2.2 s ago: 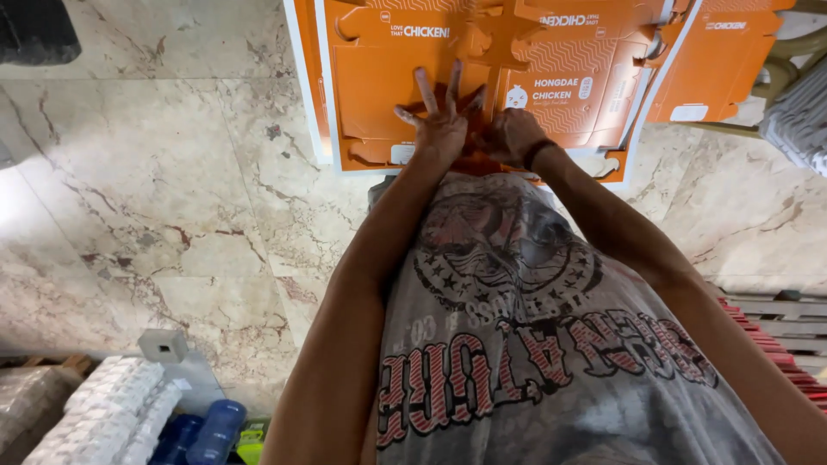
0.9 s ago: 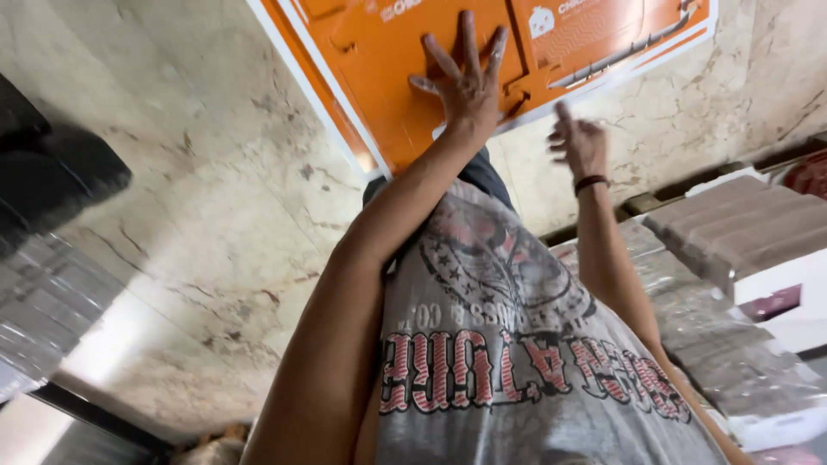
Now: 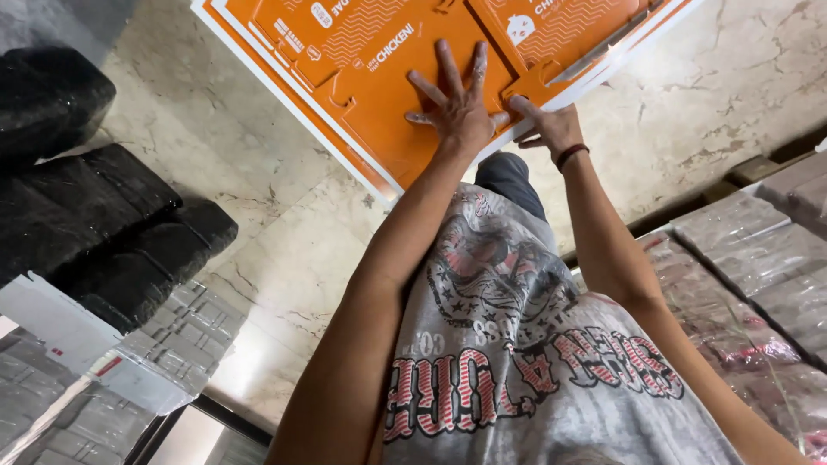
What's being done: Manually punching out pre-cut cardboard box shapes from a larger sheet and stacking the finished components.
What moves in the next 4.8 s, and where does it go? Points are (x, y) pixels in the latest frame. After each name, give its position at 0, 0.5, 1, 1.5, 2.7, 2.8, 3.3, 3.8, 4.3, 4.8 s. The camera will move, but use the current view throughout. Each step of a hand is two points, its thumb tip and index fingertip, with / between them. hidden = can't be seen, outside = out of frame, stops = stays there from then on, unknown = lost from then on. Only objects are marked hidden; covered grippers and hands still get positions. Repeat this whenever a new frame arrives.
orange cardboard sheet frame with white border: (459, 19) (454, 25) (463, 57) (427, 92) (414, 107) (417, 103) (423, 96) (475, 25) outside outside
orange chicken box blank: (388, 65) (378, 63) (395, 71) (405, 96) (421, 103) (424, 100) (419, 99) (406, 42) (399, 51) (399, 51)
left hand: (510, 113)/(476, 45) (496, 86)/(476, 42) (474, 122)/(474, 57) (433, 176)/(450, 114) (449, 164)/(457, 96) (437, 155)/(458, 93) (429, 151)/(457, 100) (461, 150)/(456, 90) (381, 143)/(325, 108) (370, 128)/(322, 96)
right hand: (514, 99)/(518, 119) (494, 135)/(498, 137) (521, 110)/(525, 116) (443, 165)/(446, 179) (437, 181)/(441, 192) (436, 178)/(447, 193) (439, 179)/(439, 183) (429, 187)/(428, 185) (494, 207)/(498, 207) outside

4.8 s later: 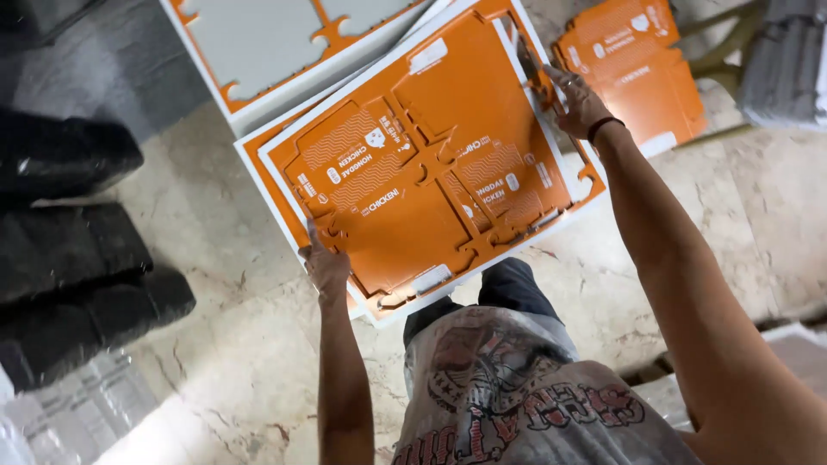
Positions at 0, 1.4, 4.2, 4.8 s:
orange cardboard sheet frame with white border: (433, 161) (449, 176) (444, 164) (452, 186)
left hand: (341, 255)/(311, 223) (329, 254)/(325, 222) (315, 260)/(295, 229) (314, 268)/(294, 236)
right hand: (560, 117)/(547, 65) (592, 117)/(567, 90) (596, 79)/(583, 52) (605, 106)/(582, 83)

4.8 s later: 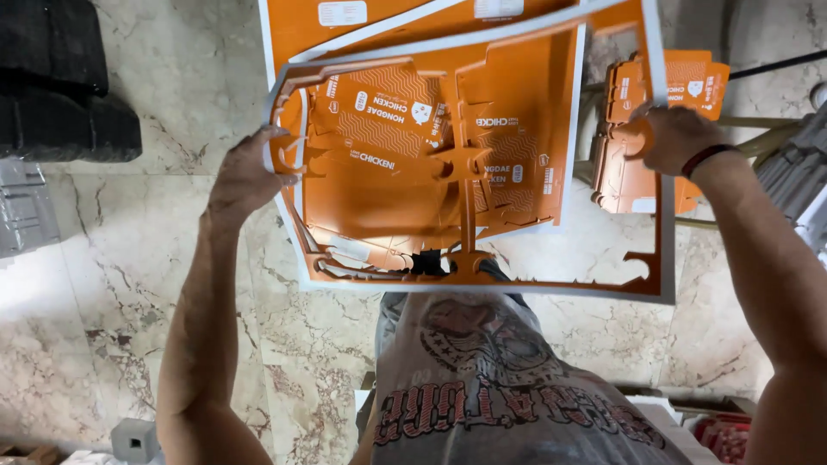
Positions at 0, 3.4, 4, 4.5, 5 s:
orange cardboard sheet frame with white border: (465, 161) outside stops
torn white and orange cardboard trim strip: (375, 28) (375, 28) outside outside (497, 11)
left hand: (298, 176)/(290, 135) outside outside outside unknown
right hand: (636, 156)/(627, 125) outside (631, 6)/(638, 25) (617, 54)/(614, 58) (665, 77)/(654, 82)

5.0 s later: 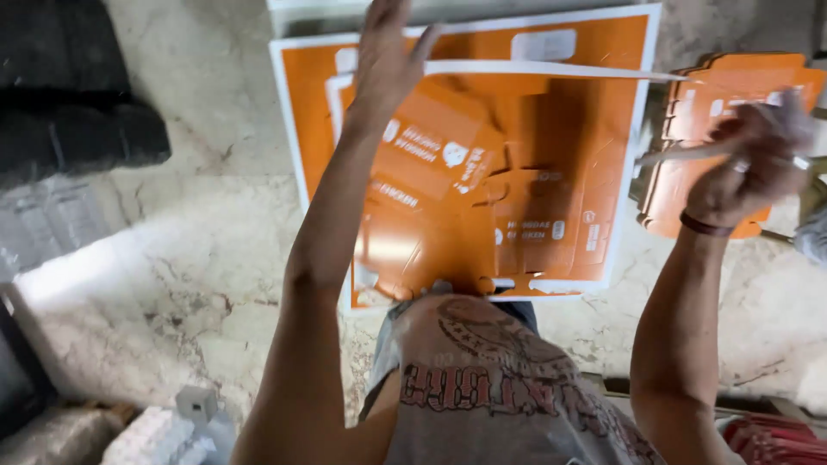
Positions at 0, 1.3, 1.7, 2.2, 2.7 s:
torn white and orange cardboard trim strip: (543, 68) (518, 263) (587, 335) (648, 383) outside
orange chicken box blank: (413, 191) (489, 204) (524, 196) stops
right hand: (751, 142)/(735, 142) (525, 271)/(533, 245) (687, 290)/(714, 278) (635, 420)/(632, 414) outside

